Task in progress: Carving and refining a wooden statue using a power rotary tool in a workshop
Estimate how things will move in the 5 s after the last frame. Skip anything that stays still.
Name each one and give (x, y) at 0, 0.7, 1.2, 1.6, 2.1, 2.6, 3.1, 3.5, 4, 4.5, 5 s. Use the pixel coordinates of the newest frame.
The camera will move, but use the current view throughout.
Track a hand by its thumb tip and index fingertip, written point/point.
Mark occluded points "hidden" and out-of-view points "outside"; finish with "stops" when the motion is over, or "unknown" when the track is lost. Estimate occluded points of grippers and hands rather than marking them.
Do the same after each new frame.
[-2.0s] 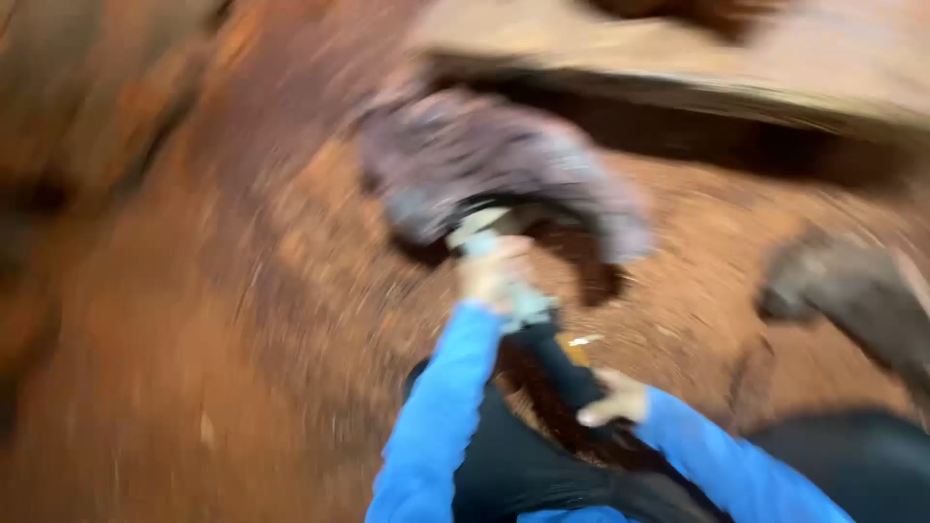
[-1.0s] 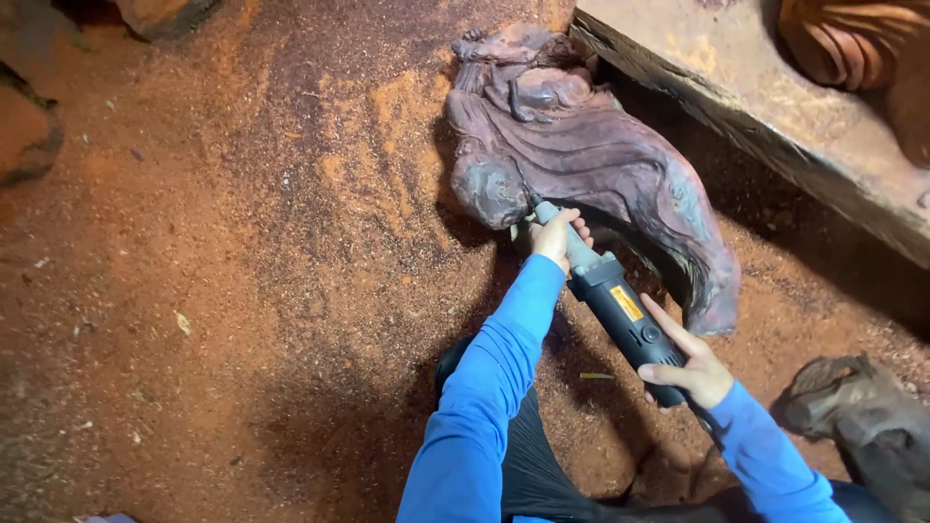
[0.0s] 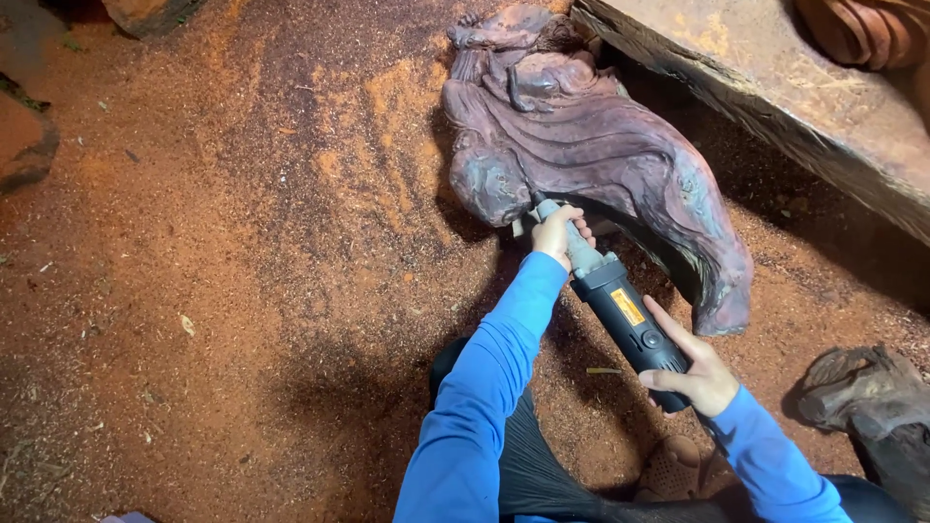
black and grey power rotary tool: (606, 291) (611, 295) (612, 294) (614, 296) (615, 297) (615, 297) (612, 297) (610, 322) (588, 302) (591, 307) (589, 313)
left hand: (584, 213)/(580, 220) (586, 215)/(585, 225) (585, 220)/(576, 207) (585, 222)/(573, 206) (586, 223)/(573, 205) (587, 224)/(573, 204) (584, 226)/(571, 203) (596, 247)/(600, 238) (585, 229)/(546, 227) (586, 238)/(554, 235) (585, 250)/(552, 244)
right hand: (641, 378)/(643, 297) (648, 381)/(649, 305) (645, 388)/(650, 308) (647, 388)/(650, 308) (652, 390)/(656, 309) (653, 389)/(656, 309) (649, 391)/(653, 311) (636, 403)/(649, 330) (598, 377)/(618, 319) (601, 382)/(616, 325) (596, 388)/(611, 336)

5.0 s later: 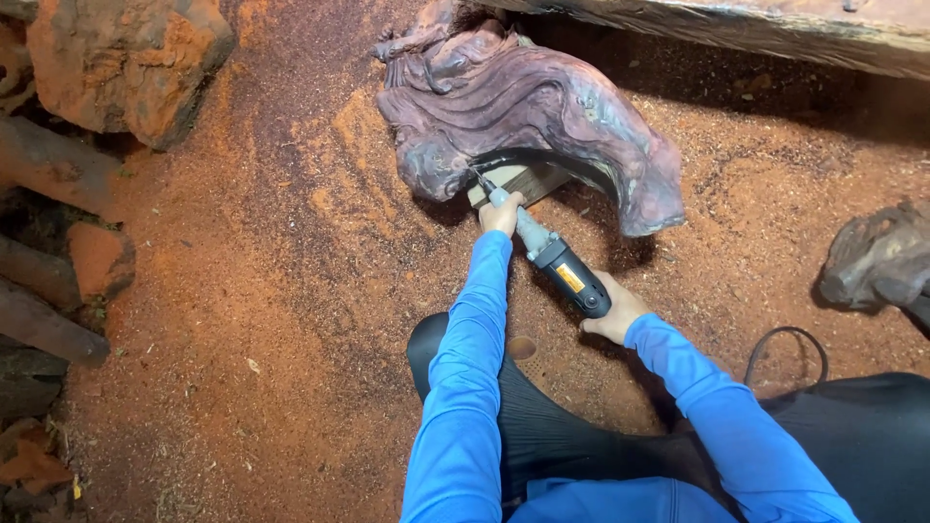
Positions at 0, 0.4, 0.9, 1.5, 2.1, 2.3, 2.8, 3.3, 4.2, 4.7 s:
left hand: (527, 200)/(506, 206) (518, 207)/(496, 211) (517, 208)/(496, 212) (517, 208)/(496, 212) (519, 206)/(493, 211) (518, 207)/(495, 212) (519, 204)/(492, 211) (511, 201)/(489, 204) (517, 196)/(485, 194) (515, 199)/(493, 198)
right hand: (575, 325)/(582, 273) (560, 334)/(569, 286) stops

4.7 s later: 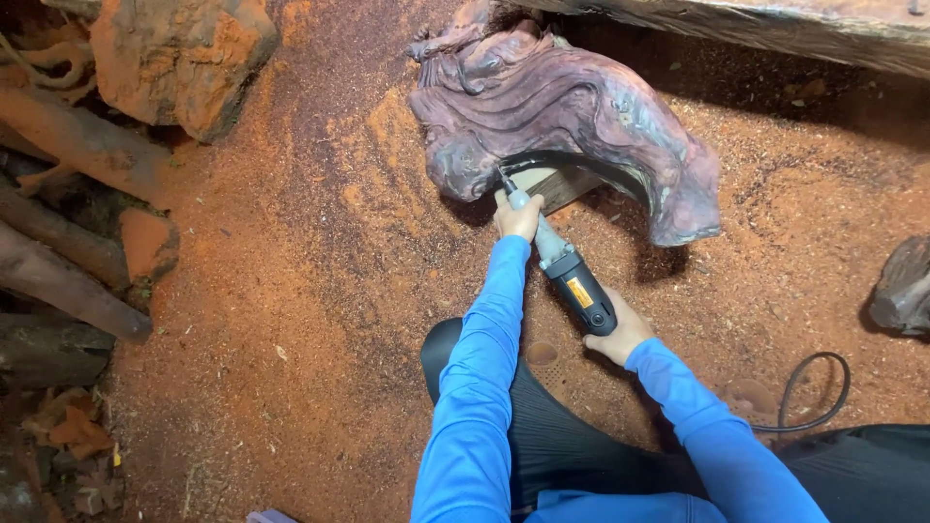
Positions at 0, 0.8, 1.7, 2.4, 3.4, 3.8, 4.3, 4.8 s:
left hand: (542, 200)/(520, 199) (547, 208)/(530, 211) (544, 213)/(525, 216) (543, 209)/(532, 211) (545, 215)/(525, 217) (541, 218)/(521, 217) (548, 208)/(531, 212) (549, 201)/(533, 205)

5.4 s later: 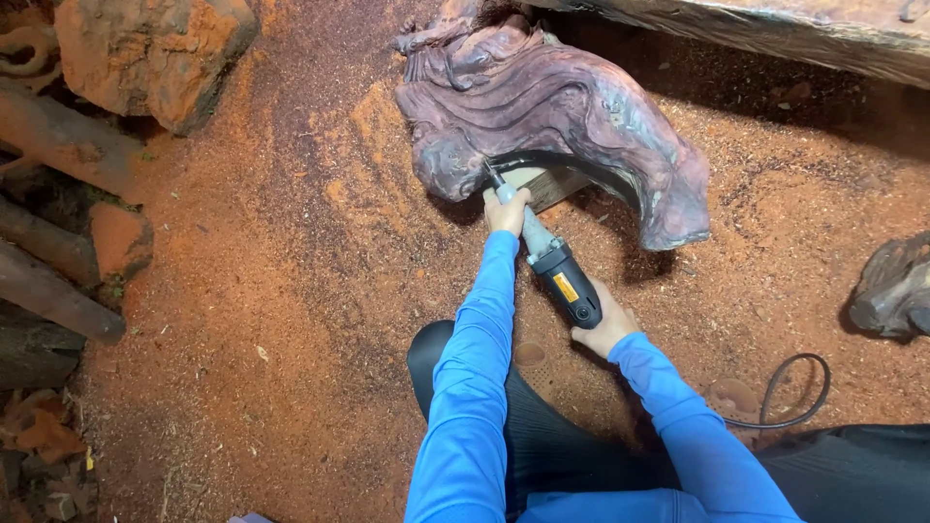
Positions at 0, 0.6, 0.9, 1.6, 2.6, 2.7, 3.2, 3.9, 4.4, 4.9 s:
black and grey power rotary tool: (552, 264) (553, 268) (556, 269) (553, 269) (549, 268) (552, 269) (550, 271) (563, 283) (538, 282) (535, 277)
left hand: (533, 196)/(505, 189) (535, 198)/(512, 196) (534, 203)/(516, 207) (532, 201)/(513, 202) (526, 200)/(512, 201) (526, 199)/(513, 203) (523, 199)/(513, 205) (540, 207)/(522, 211) (526, 201)/(510, 195) (523, 196)/(507, 196)
right hand: (571, 334)/(585, 278) (568, 336)/(582, 281) (569, 337)/(582, 282) (561, 338)/(577, 284) (560, 335)/(577, 281) (558, 335)/(576, 283) (559, 335)/(575, 281) (564, 346)/(587, 295) (544, 358)/(552, 302) (536, 351)/(542, 304)

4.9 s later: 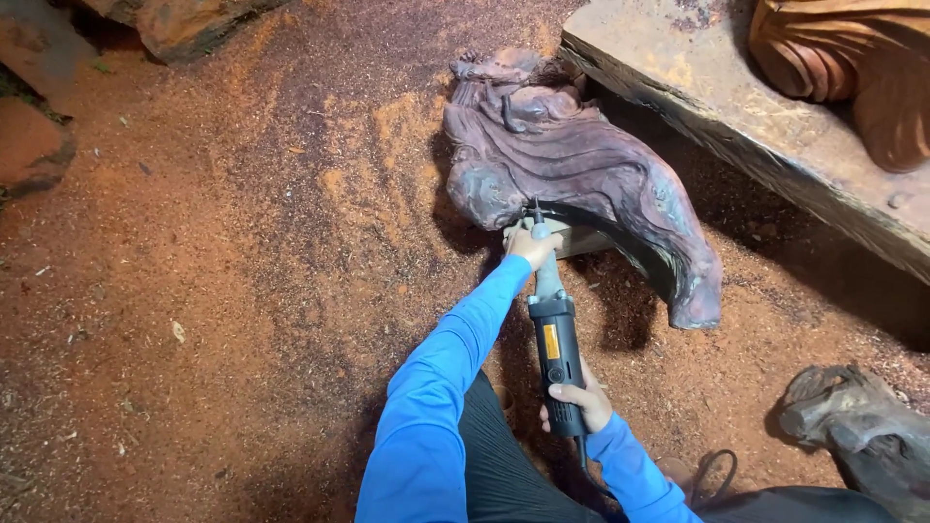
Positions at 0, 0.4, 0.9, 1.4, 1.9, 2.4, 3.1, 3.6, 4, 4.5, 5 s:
black and grey power rotary tool: (554, 320) (562, 327) (606, 314) (602, 310) (621, 316) (596, 312) (604, 313) (611, 300) stops
left hand: (562, 242)/(533, 237) (569, 250)/(551, 250) (584, 231)/(576, 237) (577, 233)/(577, 231) (580, 243)/(595, 230) (538, 246)/(542, 249) (547, 246)/(560, 221) (567, 222)/(581, 213) (564, 222)/(569, 231) (568, 224)/(576, 216) (568, 225)/(573, 235)
right hand: (550, 391)/(555, 347) (555, 402)/(567, 352) (619, 394)/(630, 325) (612, 385)/(622, 315) (679, 417)/(656, 349) (652, 394)/(640, 332) (659, 398)/(646, 338) (643, 387)/(648, 326) (638, 381)/(640, 321) stops

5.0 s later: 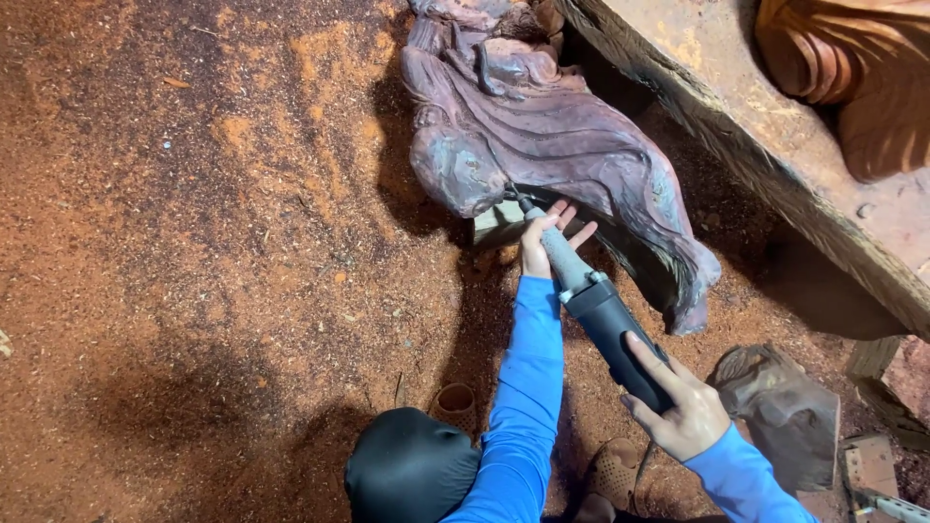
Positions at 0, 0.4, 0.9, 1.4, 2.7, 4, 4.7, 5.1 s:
left hand: (554, 219)/(557, 230) (549, 216)/(554, 227) (556, 220)/(559, 228) (557, 220)/(557, 229) (572, 224)/(573, 231) (552, 216)/(550, 214) (550, 223)/(551, 210) (546, 225)/(550, 210)

